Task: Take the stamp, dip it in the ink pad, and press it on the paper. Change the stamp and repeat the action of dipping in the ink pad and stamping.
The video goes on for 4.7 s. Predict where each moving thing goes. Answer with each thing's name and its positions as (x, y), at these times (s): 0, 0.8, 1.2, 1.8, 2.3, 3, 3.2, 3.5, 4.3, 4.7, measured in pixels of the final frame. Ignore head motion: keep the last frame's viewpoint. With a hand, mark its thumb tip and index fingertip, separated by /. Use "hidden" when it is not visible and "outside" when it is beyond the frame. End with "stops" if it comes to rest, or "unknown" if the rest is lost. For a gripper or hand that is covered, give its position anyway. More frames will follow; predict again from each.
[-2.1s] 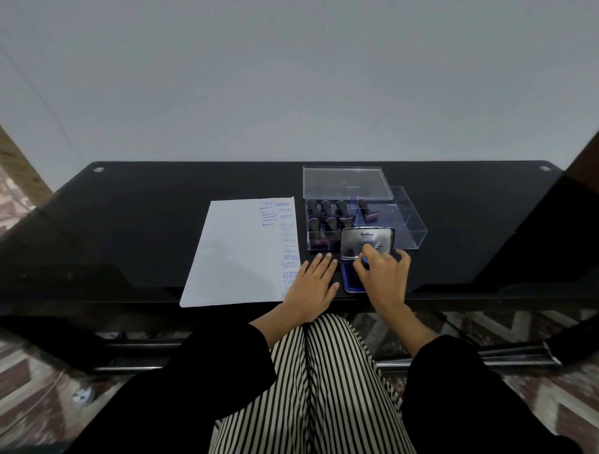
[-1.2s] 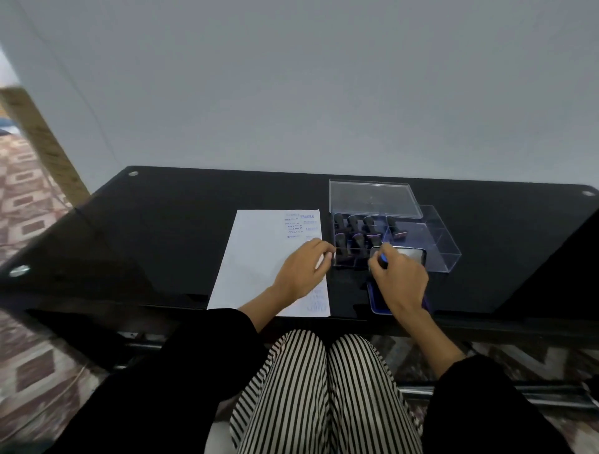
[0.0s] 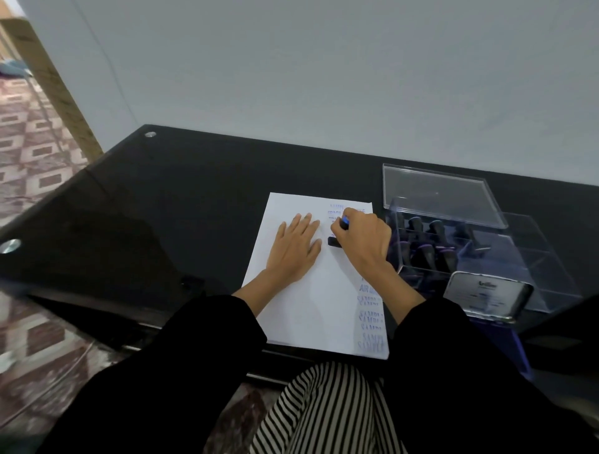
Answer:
black rubber stamp with dark blue cap: (342, 231) (336, 235) (336, 234) (335, 233) (383, 204) (427, 196) (495, 192) (553, 207) (526, 244) (524, 246)
left hand: (318, 236)/(315, 215) (318, 237)/(315, 216) (318, 237)/(315, 215) (318, 236)/(316, 214) (318, 237)/(316, 215) (348, 229)/(350, 211) (407, 217)/(411, 200) (481, 212)/(484, 193) (495, 231)/(492, 206) (494, 231)/(492, 205)
right hand: (344, 214)/(350, 229) (340, 216)/(343, 224) (343, 218)/(345, 227) (341, 216)/(344, 224) (389, 193)/(390, 205) (433, 182)/(430, 195) (499, 180)/(501, 190) (541, 192)/(549, 187) (501, 228)/(517, 222) (499, 225)/(518, 219)

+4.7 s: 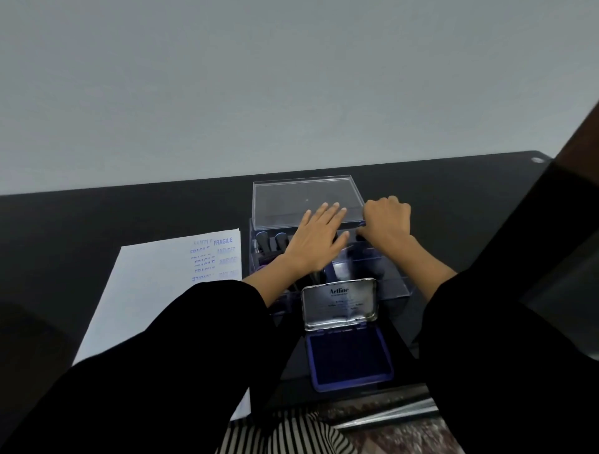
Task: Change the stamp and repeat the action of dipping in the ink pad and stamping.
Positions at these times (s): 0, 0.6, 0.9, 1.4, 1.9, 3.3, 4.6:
black rubber stamp with dark blue cap: hidden (339, 231) (351, 209) (344, 277) (337, 328) (333, 327) (330, 323)
left hand: (347, 230)/(343, 204) (325, 222)/(330, 200) (316, 226)/(320, 201) (303, 283)/(312, 251) (287, 348)/(296, 313) (291, 360)/(294, 320) (292, 361)/(294, 321)
right hand: (355, 220)/(371, 211) (325, 234)/(341, 232) (341, 210)/(352, 195) (339, 279)/(336, 275) (318, 338)/(332, 328) (333, 324)/(327, 314) (332, 340)/(328, 336)

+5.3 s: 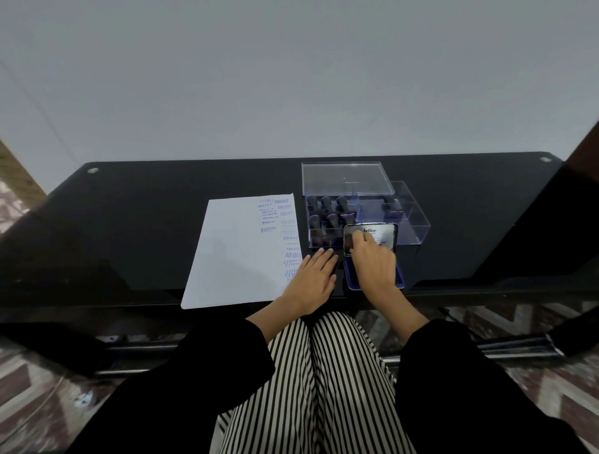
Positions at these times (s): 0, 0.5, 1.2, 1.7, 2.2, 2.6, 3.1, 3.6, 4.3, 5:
black rubber stamp with dark blue cap: (360, 252) (350, 224) (270, 216) (266, 227) (266, 227) (266, 225) (294, 205) (359, 179) (376, 201) (374, 208)
left hand: (334, 272)/(336, 250) (310, 238)/(319, 237) (241, 210)/(246, 199) (248, 226)/(247, 211) (249, 226)/(247, 210) (248, 226)/(247, 210) (249, 220)/(252, 208) (296, 189)/(301, 177) (366, 194)/(365, 180) (359, 192)/(360, 179)
right hand: (357, 248)/(359, 243) (334, 222)/(337, 220) (257, 206)/(260, 208) (259, 217)/(261, 222) (263, 218)/(258, 219) (262, 216)/(261, 218) (291, 190)/(290, 194) (360, 165)/(355, 165) (366, 194)/(372, 187) (367, 199)/(372, 192)

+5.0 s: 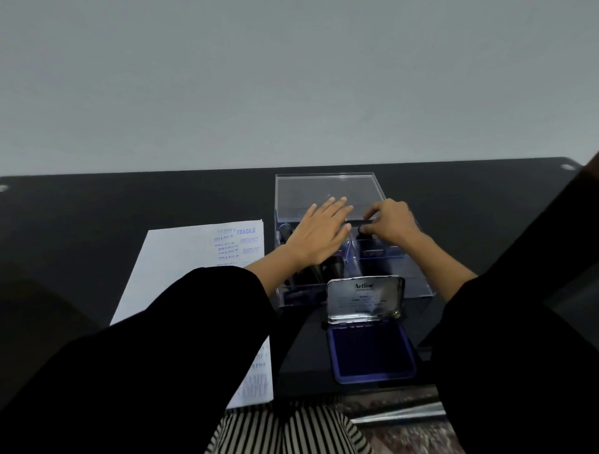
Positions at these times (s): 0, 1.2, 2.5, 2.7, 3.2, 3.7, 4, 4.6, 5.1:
black rubber stamp with light blue cap: hidden (328, 228) (371, 327) (363, 342) (364, 346) (363, 344) (363, 341) (357, 325) (229, 261)
left hand: (349, 222)/(350, 203) (302, 227)/(302, 205) (320, 335)/(324, 307) (320, 346)/(320, 312) (317, 343)/(319, 310) (317, 343)/(319, 309) (317, 343)/(319, 309) (284, 316)/(296, 305) (160, 250)/(178, 237)
right hand: (359, 228)/(365, 218) (318, 220)/(330, 216) (357, 319)/(358, 296) (355, 337)/(356, 315) (357, 343)/(358, 323) (354, 350)/(358, 333) (355, 339)/(358, 319) (348, 317)/(349, 304) (220, 247)/(232, 253)

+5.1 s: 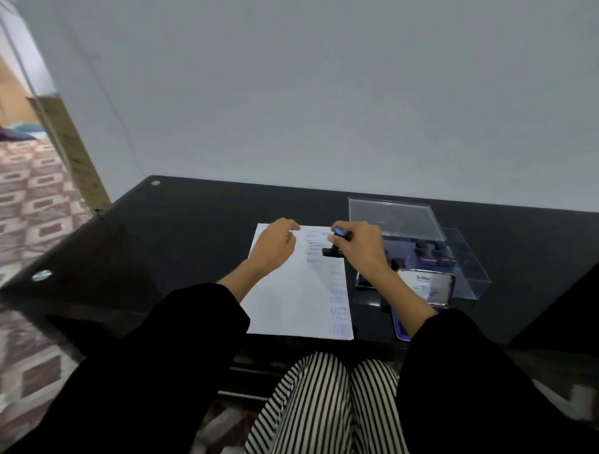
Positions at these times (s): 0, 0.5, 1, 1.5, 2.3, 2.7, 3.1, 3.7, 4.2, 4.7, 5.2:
black rubber stamp with light blue cap: (338, 242) (320, 258) (316, 265) (316, 265) (324, 253) (343, 244) (380, 224) (395, 237) (393, 242) (391, 244) (389, 245)
left hand: (289, 231)/(297, 226) (298, 255)/(300, 241) (296, 260)/(298, 246) (297, 260)/(299, 245) (295, 258)/(298, 244) (297, 254)/(303, 245) (333, 235)/(339, 226) (379, 233)/(381, 219) (374, 233)/(380, 218) stops
right hand: (331, 233)/(337, 238) (313, 252)/(316, 256) (313, 259)/(316, 258) (313, 260)/(315, 256) (319, 246)/(325, 251) (339, 236)/(340, 236) (373, 217)/(374, 214) (386, 228)/(398, 225) (386, 235)/(397, 225) (374, 232)/(386, 232) (379, 234)/(386, 234)

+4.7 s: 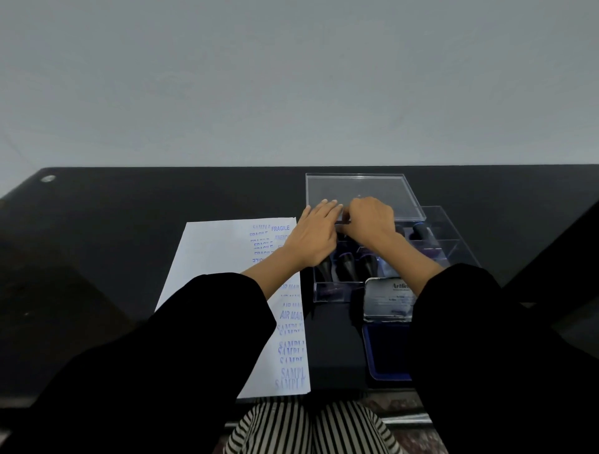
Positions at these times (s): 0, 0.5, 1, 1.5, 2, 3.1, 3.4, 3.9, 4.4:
black rubber stamp with light blue cap: (343, 229) (344, 226) (362, 207) (420, 221) (421, 298) (394, 334) (392, 332) (392, 333) (396, 329)
left hand: (330, 225)/(339, 201) (332, 223)/(338, 200) (331, 206)/(335, 189) (351, 223)/(355, 206) (367, 326)/(372, 298) (365, 360)/(361, 318) stops
right hand: (336, 221)/(351, 219) (342, 223)/(351, 222) (354, 199)/(364, 190) (418, 218)/(426, 204) (421, 315)/(424, 292) (402, 349)/(396, 322) stops

